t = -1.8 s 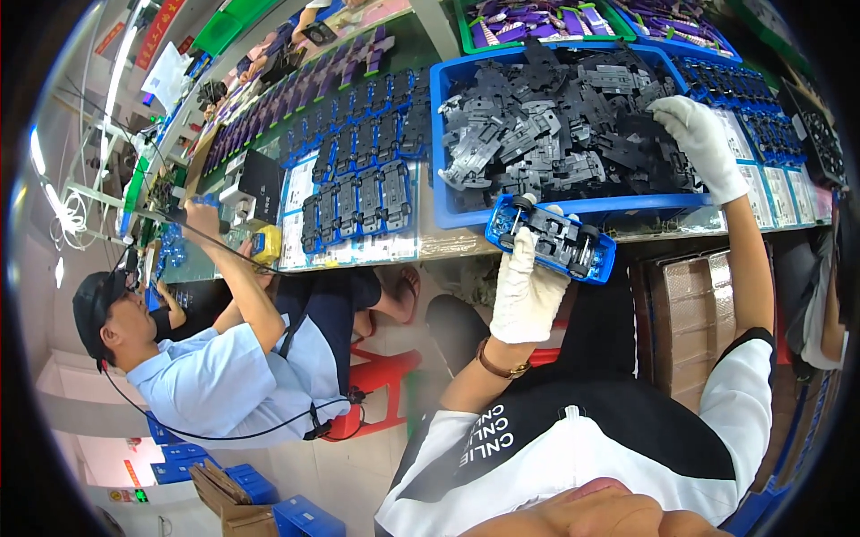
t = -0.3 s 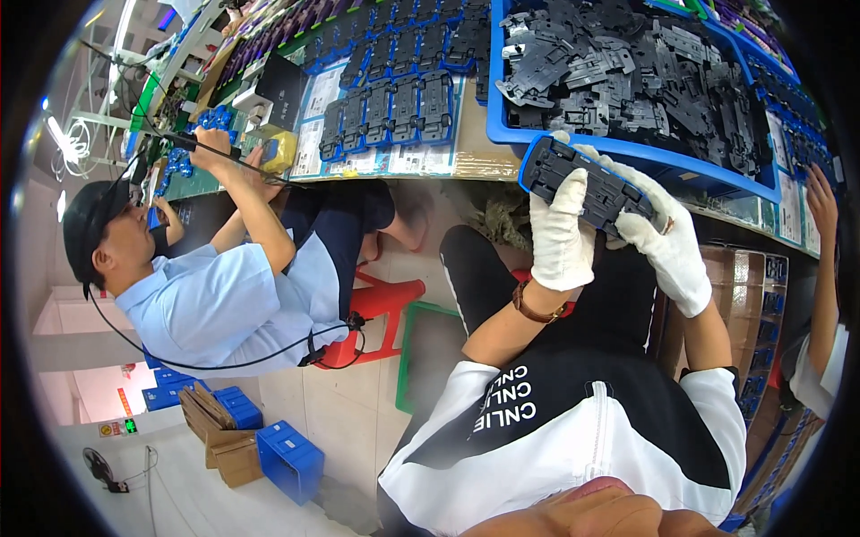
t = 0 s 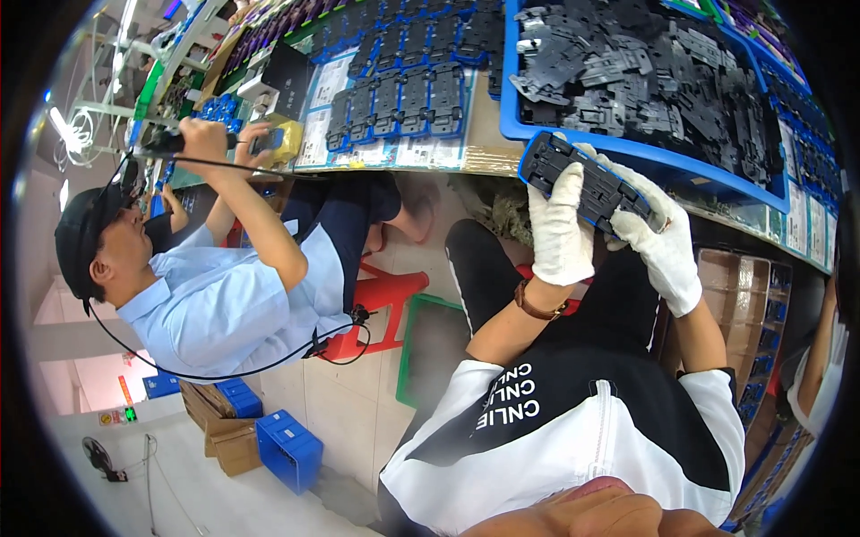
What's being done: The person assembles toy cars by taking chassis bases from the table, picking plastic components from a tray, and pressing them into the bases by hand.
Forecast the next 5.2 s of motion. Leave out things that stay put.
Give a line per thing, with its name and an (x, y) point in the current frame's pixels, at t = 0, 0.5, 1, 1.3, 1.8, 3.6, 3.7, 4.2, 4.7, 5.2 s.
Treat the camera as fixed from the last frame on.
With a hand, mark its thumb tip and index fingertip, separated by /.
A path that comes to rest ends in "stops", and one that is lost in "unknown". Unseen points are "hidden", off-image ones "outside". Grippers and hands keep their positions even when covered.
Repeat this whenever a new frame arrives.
blue toy car body: (587, 184) (348, 70) (339, 72) (334, 59) hidden hidden hidden hidden hidden hidden
black plastic chassis plate: (589, 185) (344, 73) (339, 72) (334, 59) hidden hidden hidden hidden hidden hidden
blue toy car body: hidden hidden hidden hidden hidden (604, 165) (601, 164) (586, 175) (554, 169) (311, 76)
black plastic chassis plate: hidden hidden hidden hidden hidden (604, 162) (604, 162) (587, 176) (551, 170) (311, 76)
left hand: (580, 172)/(565, 143) (314, 68)/(330, 64) (351, 60)/(345, 67) (328, 57)/(327, 59) (607, 114)/(619, 92) (565, 162)/(589, 133) (575, 158)/(585, 132) (573, 161)/(556, 129) (560, 177)/(521, 149) (325, 86)/(322, 75)
right hand: (619, 224)/(616, 177) (696, 220)/(704, 183) (788, 263)/(791, 249) (804, 204)/(813, 199) (825, 196)/(831, 184) (614, 205)/(616, 153) (617, 201)/(616, 150) (616, 216)/(615, 161) (585, 209)/(589, 160) (734, 222)/(734, 200)

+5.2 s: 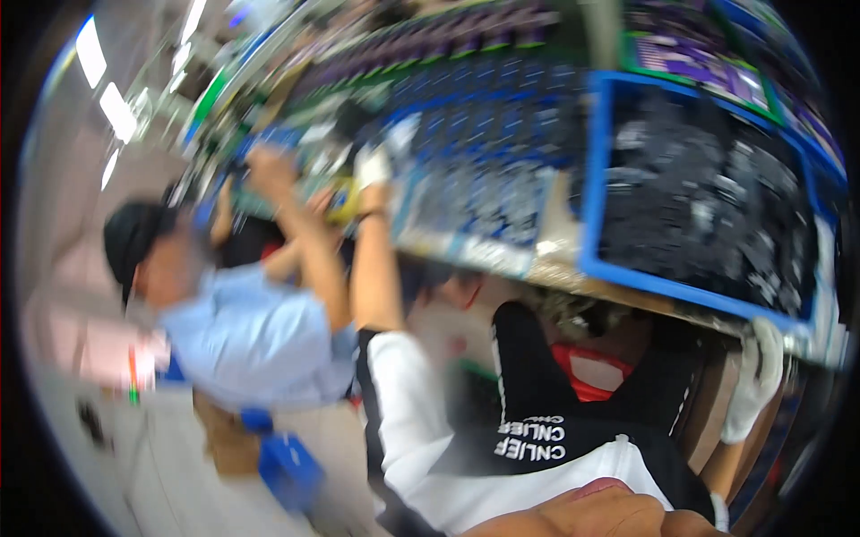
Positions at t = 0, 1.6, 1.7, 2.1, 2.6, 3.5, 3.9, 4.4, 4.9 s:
blue toy car body: hidden (658, 306) (661, 310) (660, 316) (654, 306) (627, 317) (560, 255) (402, 166) (385, 187)
black plastic chassis plate: hidden hidden hidden (787, 153) (660, 315) (627, 318) (557, 255) (402, 166) (385, 187)
left hand: (385, 154)/(383, 141) (633, 292)/(653, 269) (630, 295)/(653, 271) (613, 298)/(656, 272) (614, 315)/(662, 279) (622, 315)/(615, 285) (552, 264)/(526, 234) (400, 177)/(396, 171) (386, 188)/(383, 186)
right hand: (752, 342)/(757, 322) (744, 184)/(751, 188) (743, 183)/(748, 188) (790, 169)/(790, 147) (656, 345)/(659, 306) (647, 348)/(660, 300) (639, 365)/(660, 306) (741, 350)/(743, 333) (822, 304)/(826, 297)

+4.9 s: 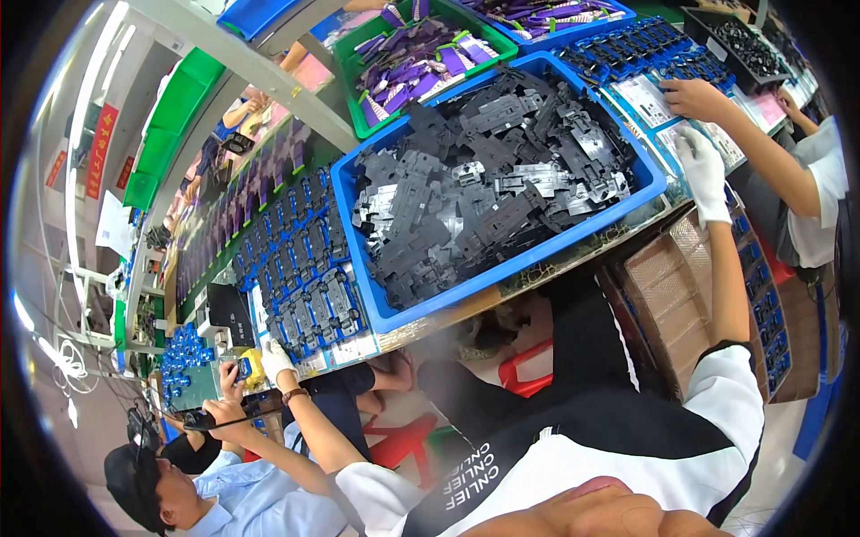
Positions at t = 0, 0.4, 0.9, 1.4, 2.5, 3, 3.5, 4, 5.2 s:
blue toy car body: hidden (588, 75) (610, 73) (475, 332) (467, 346) (458, 335) (454, 347) (442, 354) (403, 371)
black plastic chassis plate: hidden hidden hidden hidden (504, 142) (448, 348) (455, 347) (443, 353) (402, 372)
left hand: (272, 343)/(271, 341) (282, 349)/(279, 340) (451, 316)/(458, 269) (437, 351)/(444, 306) (426, 369)/(441, 314) (446, 362)/(460, 305) (433, 355)/(424, 328) (425, 360)/(412, 342) (394, 375)/(373, 365)
right hand: (676, 140)/(677, 129) (596, 90)/(596, 78) (649, 102)/(650, 91) (526, 220)/(494, 198) (524, 163)/(497, 136) (477, 354)/(434, 339) (494, 357)/(479, 314) (482, 363)/(468, 320) (464, 364)/(450, 335)

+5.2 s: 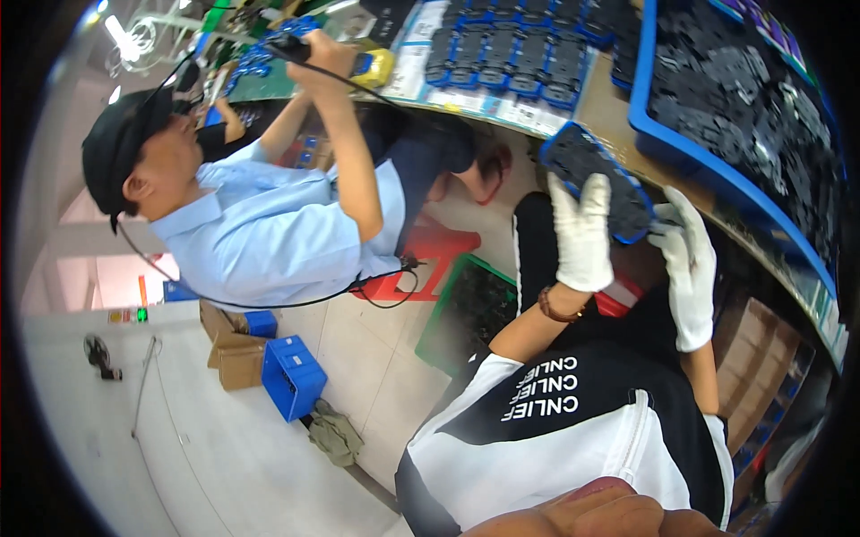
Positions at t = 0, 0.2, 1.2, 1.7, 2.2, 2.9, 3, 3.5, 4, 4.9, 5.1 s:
blue toy car body: (597, 183) (496, 151) (388, 74) hidden hidden hidden hidden hidden hidden hidden hidden
black plastic chassis plate: (595, 183) (495, 151) (388, 74) hidden hidden hidden hidden hidden hidden hidden hidden
blue toy car body: hidden hidden hidden hidden (778, 220) (695, 201) (703, 205) (721, 212) (702, 197) (691, 207) (699, 214)
black plastic chassis plate: hidden hidden hidden hidden hidden (793, 146) (802, 161) (717, 210) (696, 193) (685, 205) (691, 212)
left hand: (590, 178)/(563, 148) (486, 143)/(462, 129) (379, 84)/(381, 68) (512, 82)/(509, 66) (753, 211)/(752, 175) (666, 184)/(671, 149) (672, 189)/(679, 153) (665, 206)/(708, 170) (705, 204)/(698, 174) (682, 182)/(679, 160) (687, 192)/(689, 169)
right hand: (669, 237)/(672, 198) (693, 240)/(694, 207) (804, 300)/(807, 292) unknown

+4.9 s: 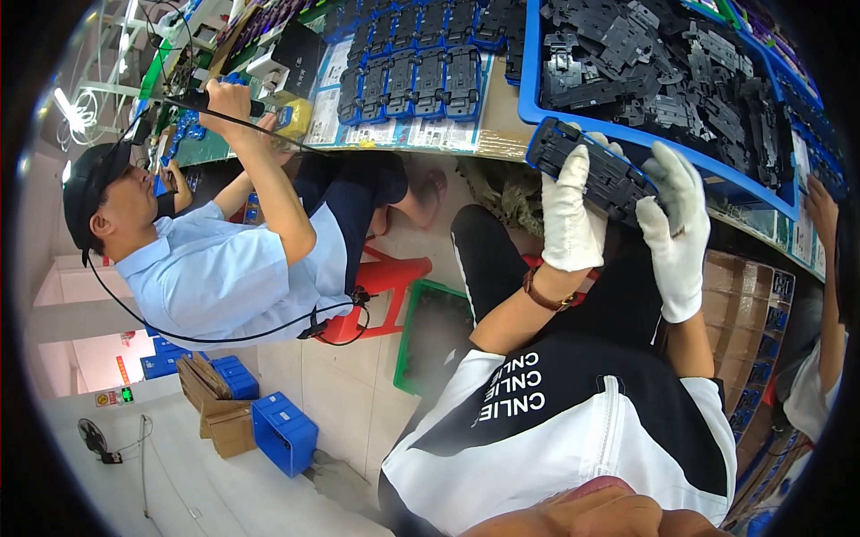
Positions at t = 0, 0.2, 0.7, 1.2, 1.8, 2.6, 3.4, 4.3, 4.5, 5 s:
blue toy car body: (593, 173) (602, 177) (568, 165) (328, 48) (313, 65) hidden hidden hidden hidden hidden
black plastic chassis plate: (593, 175) (601, 180) (572, 166) (328, 49) (312, 66) hidden hidden hidden hidden hidden
blue toy car body: hidden hidden hidden hidden (819, 173) (646, 158) (619, 203) (614, 209) (610, 201) (593, 187)
black plastic chassis plate: hidden hidden hidden hidden hidden hidden hidden (713, 86) (719, 80) (596, 187)
left hand: (584, 154)/(579, 134) (589, 161)/(589, 140) (567, 167)/(534, 145) (341, 49)/(330, 50) (319, 61)/(313, 65) (630, 158)/(632, 128) (592, 183)/(613, 164) (567, 182)/(607, 167) (539, 178)/(600, 158) (596, 187)/(589, 151)
right hand: (641, 199)/(652, 152) (630, 209)/(631, 165) (604, 209)/(612, 165) (720, 249)/(720, 231) (809, 206)/(820, 204) (702, 214)/(705, 186) (735, 108)/(737, 90) (711, 101)/(724, 84) (722, 123)/(727, 80) (620, 230)/(613, 184)

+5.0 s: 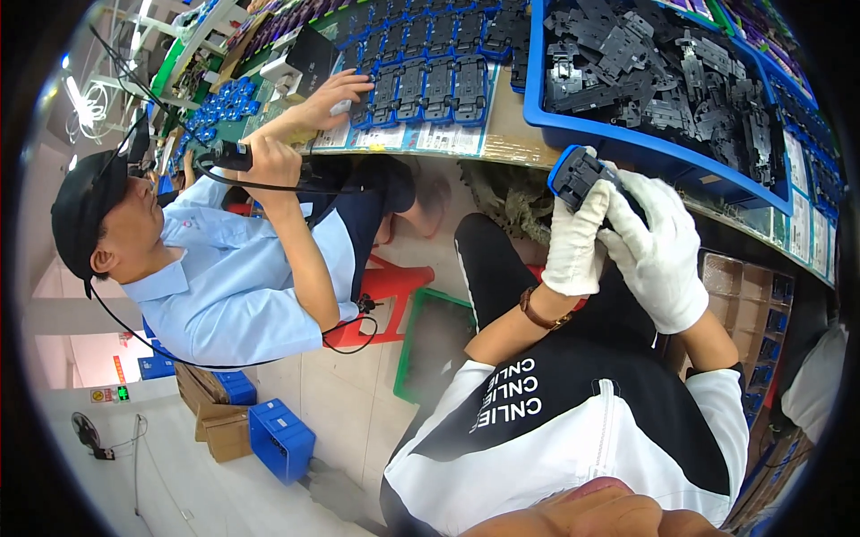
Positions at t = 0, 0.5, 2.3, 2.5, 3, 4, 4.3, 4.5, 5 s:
blue toy car body: (595, 188) (583, 195) (360, 106) stops
black plastic chassis plate: (598, 188) (584, 198) (360, 105) stops
blue toy car body: hidden hidden (779, 111) (799, 110) (647, 131) (604, 162) (606, 166) (612, 167) (616, 166)
black plastic chassis plate: hidden hidden hidden hidden hidden (668, 77) (669, 116) (674, 126) (618, 163)
left hand: (598, 187)/(591, 155) (575, 183)/(565, 157) (329, 104)/(316, 105) (413, 89)/(414, 70) (624, 122)/(638, 111) (548, 142)/(592, 127) (549, 147)/(593, 134) (555, 149)/(602, 134) (569, 166)/(621, 140)
right hand: (621, 229)/(614, 183) (620, 232)/(618, 186) (779, 125)/(784, 120) (802, 127)/(805, 127) (708, 174)/(706, 155) (699, 109)/(693, 86) (699, 127)/(688, 105) (702, 141)/(692, 114) (633, 194)/(634, 136)

